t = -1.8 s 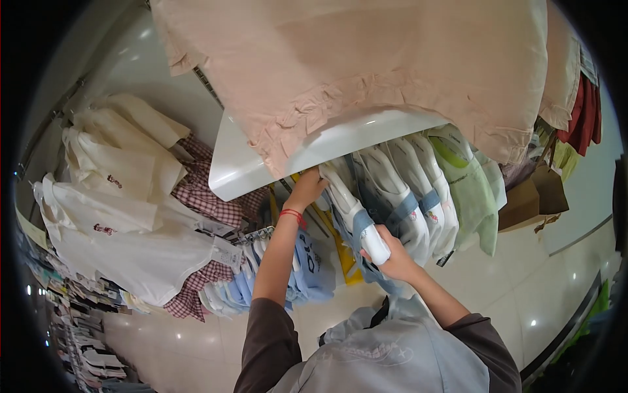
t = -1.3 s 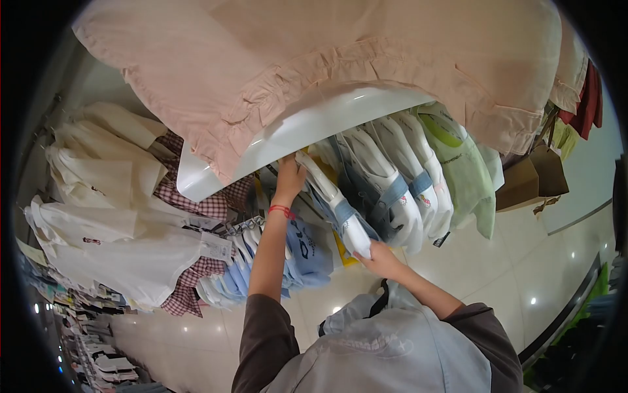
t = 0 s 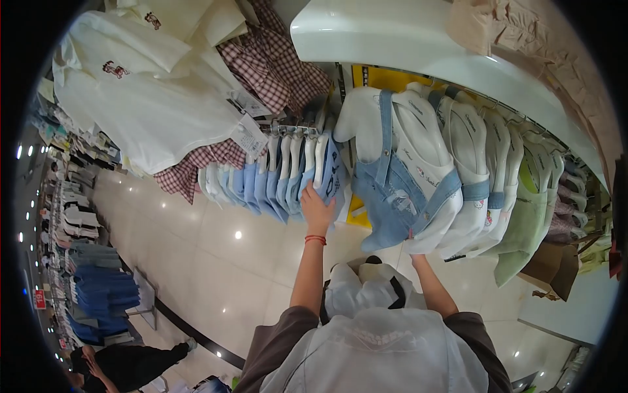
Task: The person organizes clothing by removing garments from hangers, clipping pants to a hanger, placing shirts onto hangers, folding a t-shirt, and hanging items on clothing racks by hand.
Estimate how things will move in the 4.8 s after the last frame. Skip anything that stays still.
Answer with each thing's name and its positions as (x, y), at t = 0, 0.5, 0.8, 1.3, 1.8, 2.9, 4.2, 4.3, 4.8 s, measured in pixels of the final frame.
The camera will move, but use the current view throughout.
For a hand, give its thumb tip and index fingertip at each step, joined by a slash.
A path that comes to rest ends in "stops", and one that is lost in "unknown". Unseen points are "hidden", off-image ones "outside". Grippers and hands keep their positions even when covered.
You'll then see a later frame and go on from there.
light blue printed t-shirt: (334, 179) (333, 178) (340, 172) (362, 222) (363, 208) (332, 235) (324, 273) (324, 271) (350, 264)
white plastic hanger: (321, 159) (337, 161) (356, 156) (370, 178) (391, 131) (320, 156) (362, 242) (363, 242) (393, 239)
left hand: (331, 197)/(312, 181) (349, 196)/(340, 191) (372, 213)/(363, 200) (333, 228)/(331, 208) (312, 254)/(315, 249) (260, 204)/(250, 196) (331, 245)/(321, 235) (321, 234)/(316, 228) (316, 254)/(319, 246)
right hand: (405, 235)/(413, 229) (355, 218)/(366, 203) (346, 182)/(359, 165) (380, 197)/(379, 179) (404, 153)/(423, 148) (457, 226)/(458, 233) (346, 247)/(359, 229) (352, 245)/(363, 227) (377, 244)/(390, 229)

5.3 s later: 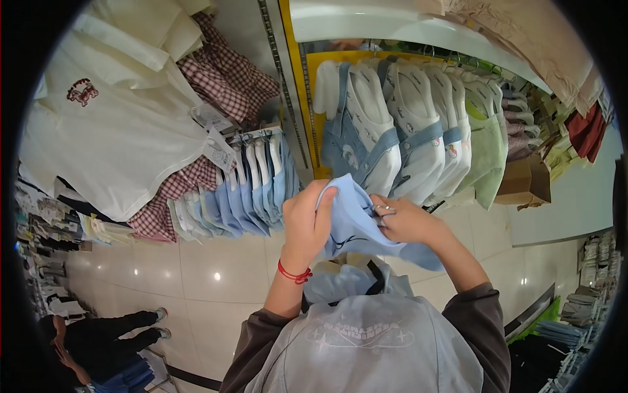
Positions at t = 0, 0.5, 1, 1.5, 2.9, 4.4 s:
light blue printed t-shirt: (361, 221) (391, 222) (384, 197) (406, 196) (373, 196) (344, 208)
white plastic hanger: (383, 210) (388, 243) (304, 198) (353, 134) (477, 179) (367, 185)
left hand: (332, 188)/(331, 188) (391, 215)/(394, 205) (306, 220)/(280, 198) (340, 214)/(349, 212) (344, 233)/(342, 216) (328, 231)/(324, 214)
right hand: (374, 226)/(370, 206) (365, 246)/(364, 226) (420, 201)/(420, 172) (454, 180)/(453, 159) (434, 195)/(438, 173) (414, 218)/(424, 197)

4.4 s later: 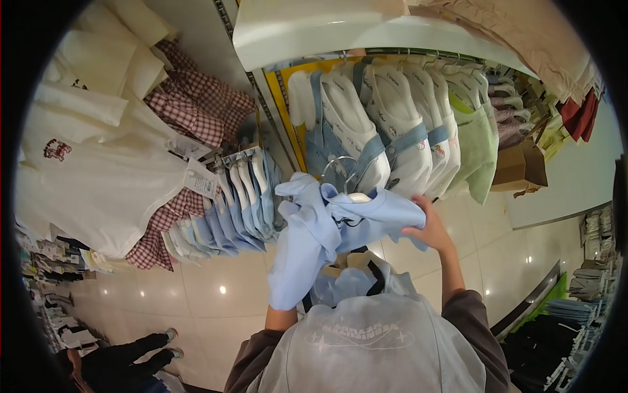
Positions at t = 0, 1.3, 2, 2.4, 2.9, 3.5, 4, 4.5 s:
light blue printed t-shirt: (332, 224) (376, 213) (358, 226) (333, 220) (338, 249) (368, 235) (425, 228) (361, 258)
white plastic hanger: (353, 196) hidden hidden hidden hidden hidden (316, 248) (339, 229)
left hand: (318, 249)/(312, 231) (303, 239)/(296, 218) (310, 237)/(302, 218) (300, 238)/(287, 221) (343, 250)/(340, 228) (320, 259)/(316, 254) (298, 263)/(290, 265) (316, 225)/(305, 215)
right hand: (405, 226)/(414, 202) (507, 124)/(496, 117) (465, 292)/(444, 270) (384, 218)/(384, 209) (364, 232)/(371, 229) (423, 206)/(418, 201) (475, 228)/(467, 212) (349, 249)/(343, 247)

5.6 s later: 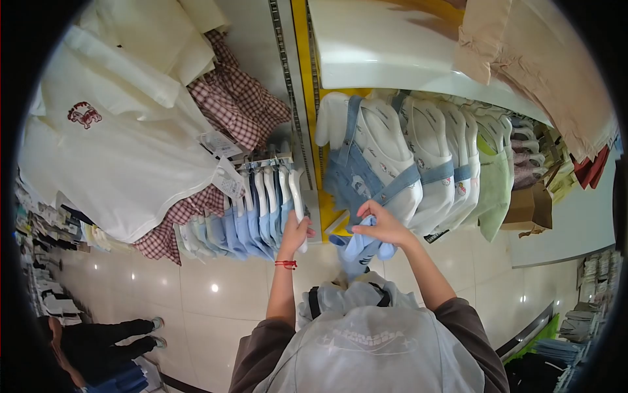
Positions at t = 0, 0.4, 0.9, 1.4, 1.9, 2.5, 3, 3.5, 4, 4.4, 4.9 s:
light blue printed t-shirt: (360, 248) (395, 249) (391, 243) (414, 277) (395, 259) (382, 262) (394, 244) (394, 237) (402, 248) (407, 237) (429, 237)
left hand: (306, 218)/(302, 215) (301, 220)/(298, 215) (361, 254)/(348, 211) (379, 273)/(390, 259) (349, 245)/(342, 243) (346, 249)/(331, 245) (363, 247)/(369, 246) (376, 246)/(380, 247) (395, 236)/(394, 228) (362, 235)/(365, 224) (377, 262)/(375, 258)
right hand: (354, 231)/(360, 215) (398, 219)/(407, 207) (429, 239)/(434, 225) (486, 279)/(488, 263) (443, 266)/(447, 246) (422, 256)/(420, 251) (424, 238)/(415, 244) (382, 276)/(393, 264) (403, 241)/(411, 224) (430, 219)/(437, 206) (470, 231)/(479, 206)

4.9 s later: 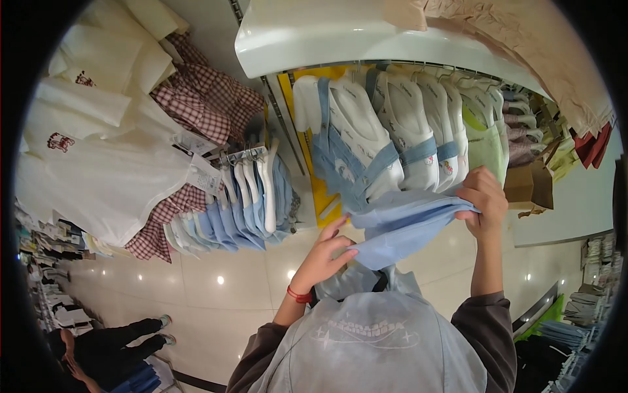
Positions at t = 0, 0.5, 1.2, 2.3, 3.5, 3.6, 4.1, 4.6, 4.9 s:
light blue printed t-shirt: (404, 224) (411, 222) (421, 219) (360, 285) (386, 227) (373, 218) (346, 222) (345, 239) (339, 243)
left hand: (354, 251)/(351, 247) (354, 246)/(354, 242) (372, 249)/(368, 238) (378, 217)/(381, 214) (329, 226)/(347, 221) (310, 210)/(338, 202) (292, 213)/(321, 205) (338, 276)/(332, 256) (312, 263)/(310, 248)
right hand: (446, 220)/(458, 190) (459, 206)/(472, 183) (465, 189)/(482, 178) (422, 297)/(421, 305) (402, 193)/(408, 175) (403, 169)/(400, 151) (379, 224)/(368, 216) (370, 228)/(364, 222) (368, 229)/(379, 203)

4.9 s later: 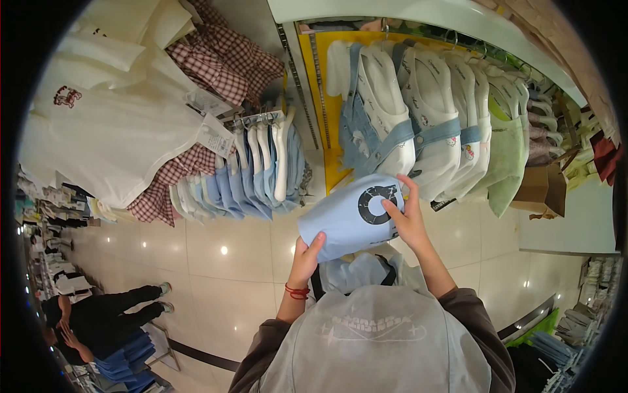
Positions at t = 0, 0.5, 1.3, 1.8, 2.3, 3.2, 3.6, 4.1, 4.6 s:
light blue printed t-shirt: (351, 216) (334, 208) (353, 213) (347, 238) (340, 218) (327, 218) (323, 225) (349, 215) (345, 207)
left hand: (322, 234)/(321, 219) (308, 228)/(302, 219) (320, 242)/(318, 204) (320, 238)/(326, 231) (310, 230)/(321, 225) (298, 226)/(295, 213) (258, 226)/(271, 209) (283, 221)/(321, 204) (310, 219)/(288, 195)
right hand: (383, 204)/(397, 178) (376, 222)/(382, 205) (397, 172)/(394, 175) (371, 215)/(372, 206) (377, 208)/(379, 190) (358, 220)/(351, 213) (372, 218)/(361, 198) (389, 194)/(381, 175) (393, 209)/(377, 189)

